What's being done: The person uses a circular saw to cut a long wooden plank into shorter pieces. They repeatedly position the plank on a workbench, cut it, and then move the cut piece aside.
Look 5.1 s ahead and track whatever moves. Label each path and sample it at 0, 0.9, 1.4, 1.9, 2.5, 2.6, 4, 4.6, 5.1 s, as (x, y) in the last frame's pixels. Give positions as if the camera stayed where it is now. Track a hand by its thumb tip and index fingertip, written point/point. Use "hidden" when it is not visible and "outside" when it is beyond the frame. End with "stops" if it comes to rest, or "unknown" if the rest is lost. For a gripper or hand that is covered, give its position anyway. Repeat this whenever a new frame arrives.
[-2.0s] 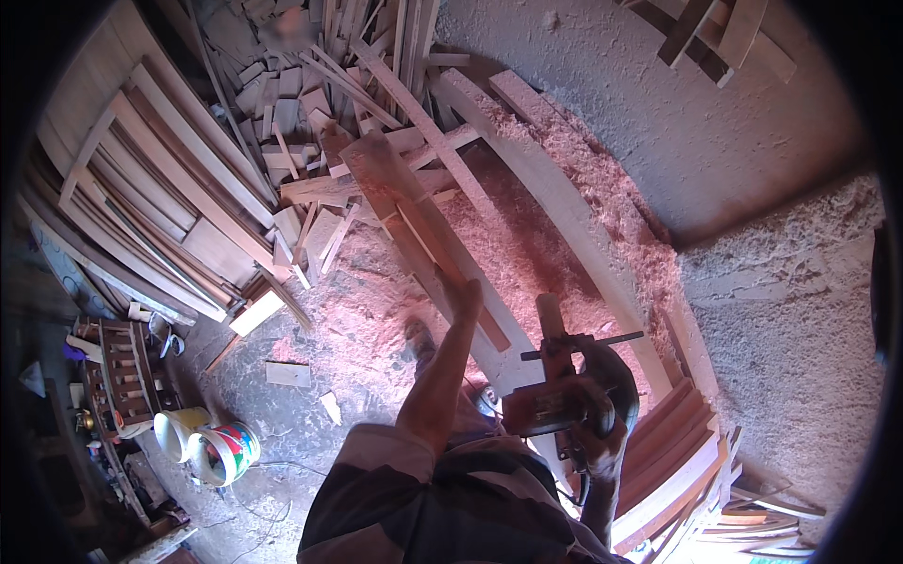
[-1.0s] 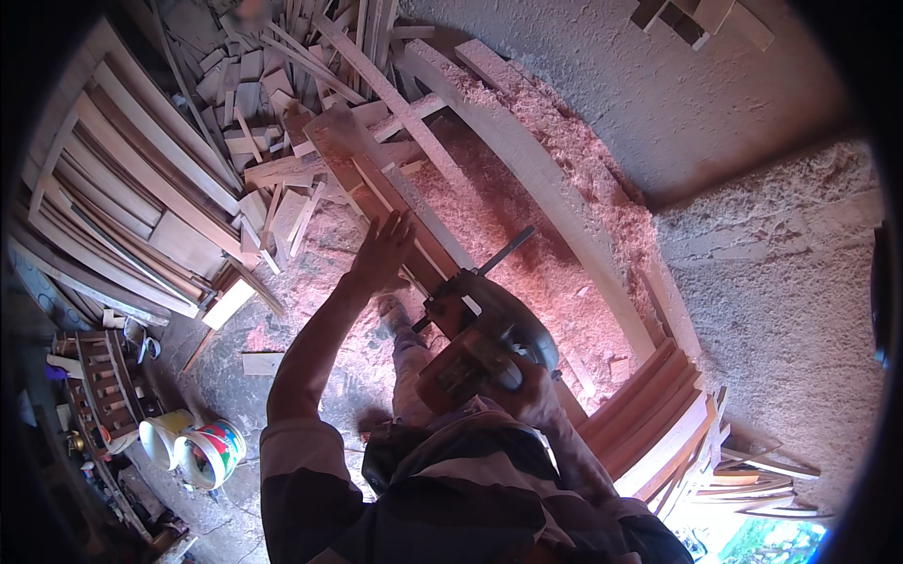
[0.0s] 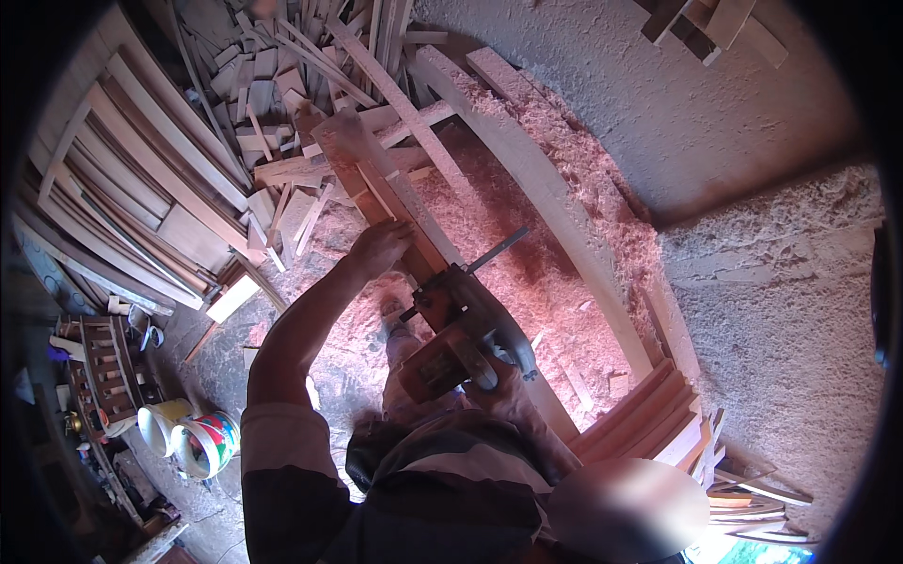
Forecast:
handheld circular saw: (466, 336) (422, 275) (403, 247) (387, 226) (364, 192) (363, 189) (403, 155) (489, 410) (415, 482)
thin pale wooden board: (406, 221) (385, 199) (374, 180) (356, 160) hidden hidden hidden (441, 257) (442, 245)
thin pale wooden board: (402, 226) (383, 208) (373, 192) (428, 257) stops
left hand: (401, 253)/(412, 233) (365, 225)/(377, 188) (353, 204)/(366, 171) (327, 257)/(344, 267) (302, 217)/(320, 218) (301, 215)/(318, 215) (313, 179)/(331, 178) (425, 237)/(432, 229) (434, 219)/(432, 216)
right hand: (466, 385)/(468, 356) (418, 326)/(420, 297) (395, 294)/(399, 267) (373, 265)/(379, 237) (346, 221)/(356, 202) (345, 217)/(354, 199) (362, 186)/(383, 156) (457, 422)/(482, 417) (409, 493)/(427, 488)

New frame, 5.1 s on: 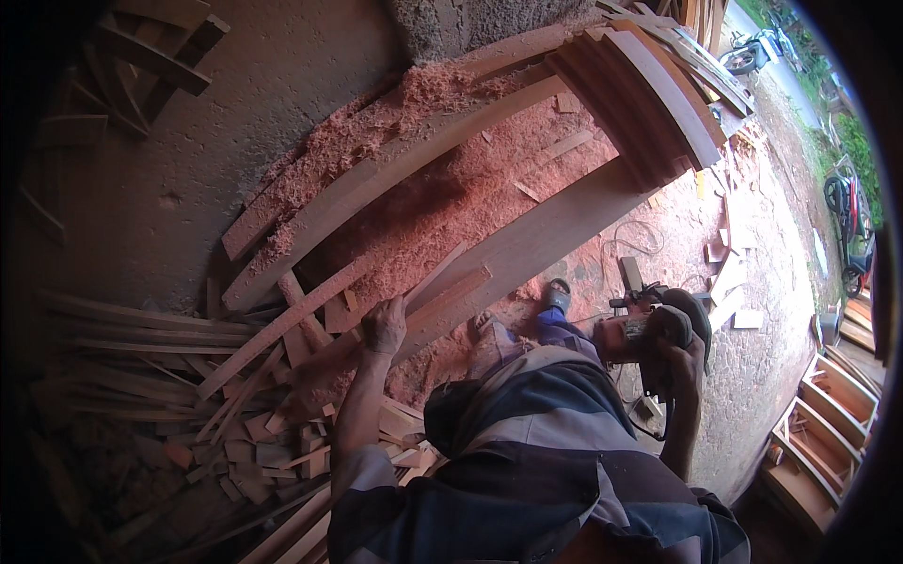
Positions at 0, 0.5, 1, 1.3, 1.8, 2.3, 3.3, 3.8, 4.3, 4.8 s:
handheld circular saw: (655, 336) (652, 360) (619, 385) (621, 378) (613, 380) (611, 387) (597, 389) (603, 382) (622, 370) (642, 357)
thin pale wooden board: (423, 285) (394, 131) hidden (735, 219) stops
thin pale wooden board: (437, 305) (437, 305) (448, 293) (453, 287) (463, 276) (508, 267) (763, 219) stops
thick reddish wooden board: (669, 93) (669, 93) (669, 93) (669, 93) (669, 93) (669, 93) (642, 100) (608, 107) (516, 202) (447, 286)
left hand: (400, 298)/(396, 300) (385, 167)/(384, 165) outside (778, 95)/(762, 75) (508, 250)/(484, 222) (514, 287)/(499, 262) (669, 152)/(668, 163) (616, 119)/(611, 132) (519, 221)/(508, 219) (475, 305)/(439, 287)
right hand: (664, 343)/(661, 325) (661, 356)/(658, 350) (627, 381)/(627, 382) (625, 375)/(623, 381) (618, 372)/(614, 378) (615, 385)/(612, 390) (601, 394)/(602, 393) (610, 379)/(604, 389) (625, 364)/(621, 372) (633, 347)/(635, 351)

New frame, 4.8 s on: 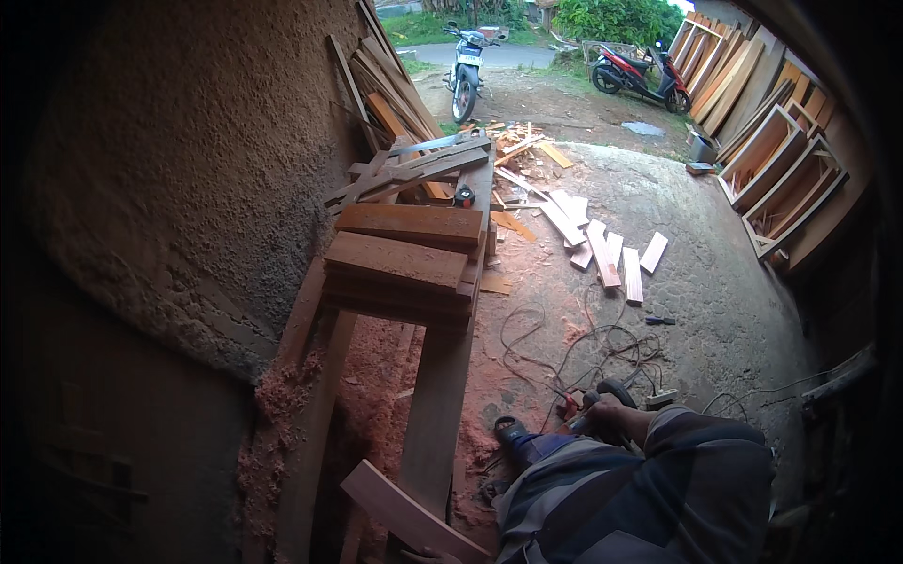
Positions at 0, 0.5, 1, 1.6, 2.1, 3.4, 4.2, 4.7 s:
handheld circular saw: (600, 409) (593, 410) (523, 440) (429, 434) (412, 403) (441, 470) (442, 471) (438, 493)
thick reddish wooden board: (412, 517) (404, 528) (392, 529) (426, 540) (414, 543) (410, 558) (407, 560) outside
left hand: (441, 514)/(406, 524) (430, 534)/(403, 527) (418, 534)/(404, 536) (431, 519)/(429, 545) (405, 534)/(420, 558) (438, 528)/(405, 544) (440, 533)/(409, 543) (441, 547)/(411, 556)
right hand: (585, 413)/(591, 410) (580, 416)/(580, 408) (551, 453)/(531, 434) (442, 423)/(419, 422) (432, 393)/(408, 400) (476, 448)/(446, 461) (476, 442)/(451, 459) (471, 468)/(452, 479)

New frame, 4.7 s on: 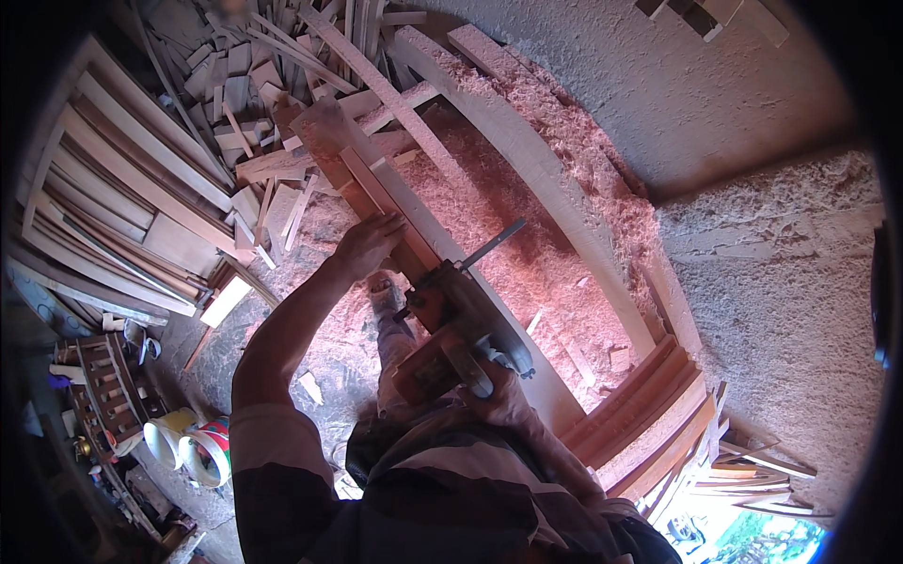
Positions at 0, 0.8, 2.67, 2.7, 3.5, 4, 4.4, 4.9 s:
handheld circular saw: (460, 336) (422, 288) (361, 202) (360, 201) (341, 174) (307, 133) (328, 96) (547, 344)
thick reddish wooden board: (395, 219) (381, 200) (319, 152) (319, 152) (319, 152) (319, 152) (319, 152) (416, 235)
left hand: (389, 260)/(402, 224) (363, 228)/(370, 186) (300, 241)/(316, 231) (299, 237)/(315, 228) (284, 214)/(300, 204) (259, 173)/(270, 166) (270, 153)/(284, 148) (426, 215)/(382, 212)
right hand: (462, 391)/(464, 363) (422, 344)/(421, 307) (348, 242)/(355, 217) (346, 238)/(353, 213) (328, 205)/(337, 186) (294, 158)/(302, 138) (319, 138)/(332, 110) (540, 371)/(548, 343)

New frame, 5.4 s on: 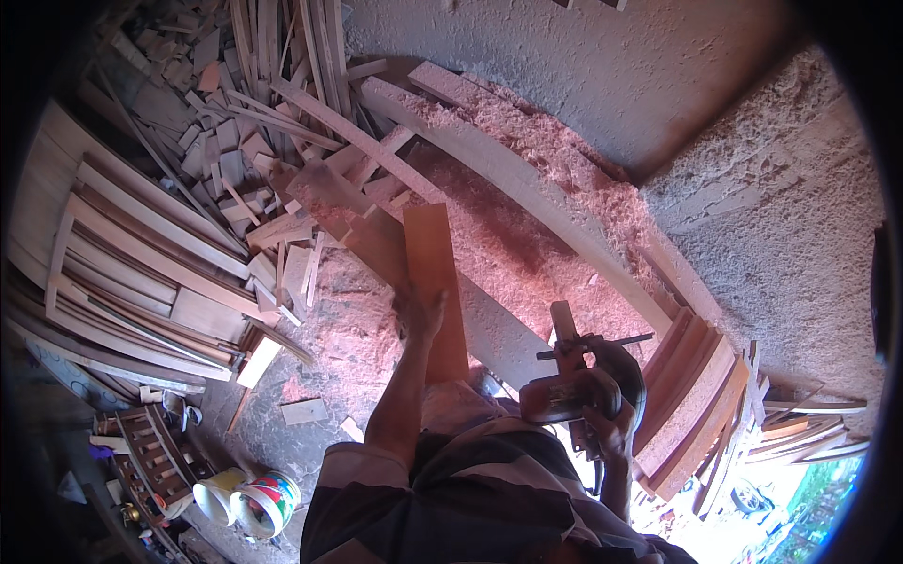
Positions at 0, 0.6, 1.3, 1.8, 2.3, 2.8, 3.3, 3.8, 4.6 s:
handheld circular saw: (590, 389) (589, 391) (583, 383) (585, 378) (562, 365) (497, 367) (500, 365) (502, 362) (461, 330)
thick reddish wooden board: (435, 293) (428, 292) (436, 279) (430, 283) (413, 266) (407, 269) (406, 263) (407, 264) (395, 255)
left hand: (446, 303)/(413, 277) (420, 309)/(408, 283) (448, 278)/(406, 271) (438, 274)/(402, 271) (403, 246)/(372, 243) (425, 319)/(421, 273) (423, 293)/(422, 267) (421, 291)/(423, 268) (396, 289)/(398, 251)
right hand: (589, 411)/(593, 380) (593, 412)/(597, 386) (590, 407)/(593, 367) (592, 405)/(594, 371) (563, 419)/(570, 390) (509, 410)/(506, 377) (511, 410)/(509, 371) (514, 410)/(510, 379) (475, 376)/(469, 350)

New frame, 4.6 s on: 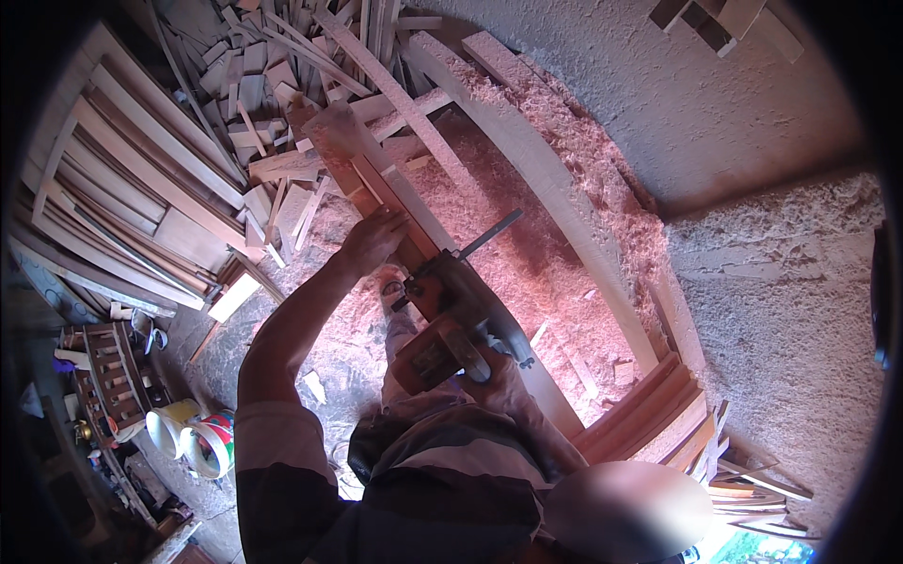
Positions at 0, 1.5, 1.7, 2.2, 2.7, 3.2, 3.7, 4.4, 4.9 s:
handheld circular saw: (457, 324) (396, 245) (385, 238) (366, 205) (352, 183) (320, 142) (369, 120) (497, 439) (417, 491)
thick reddish wooden board: (402, 223) (368, 182) (360, 175) (360, 175) hidden hidden hidden (434, 261) (477, 309)
left hand: (395, 259)/(408, 221) (351, 203)/(346, 183) (319, 245)/(330, 250) (310, 229)/(328, 240) (293, 207)/(312, 212) (261, 173)/(275, 170) (280, 159)/(296, 163) (409, 248)/(440, 232) (448, 316)/(482, 317)
right hand: (461, 376)/(460, 347) (390, 292)/(392, 261) (379, 281)/(382, 252) (355, 242)/(363, 216) (337, 213)/(345, 193) (304, 165)/(310, 146) (338, 167)/(353, 133) (463, 450)/(490, 444) (407, 493)/(427, 493)

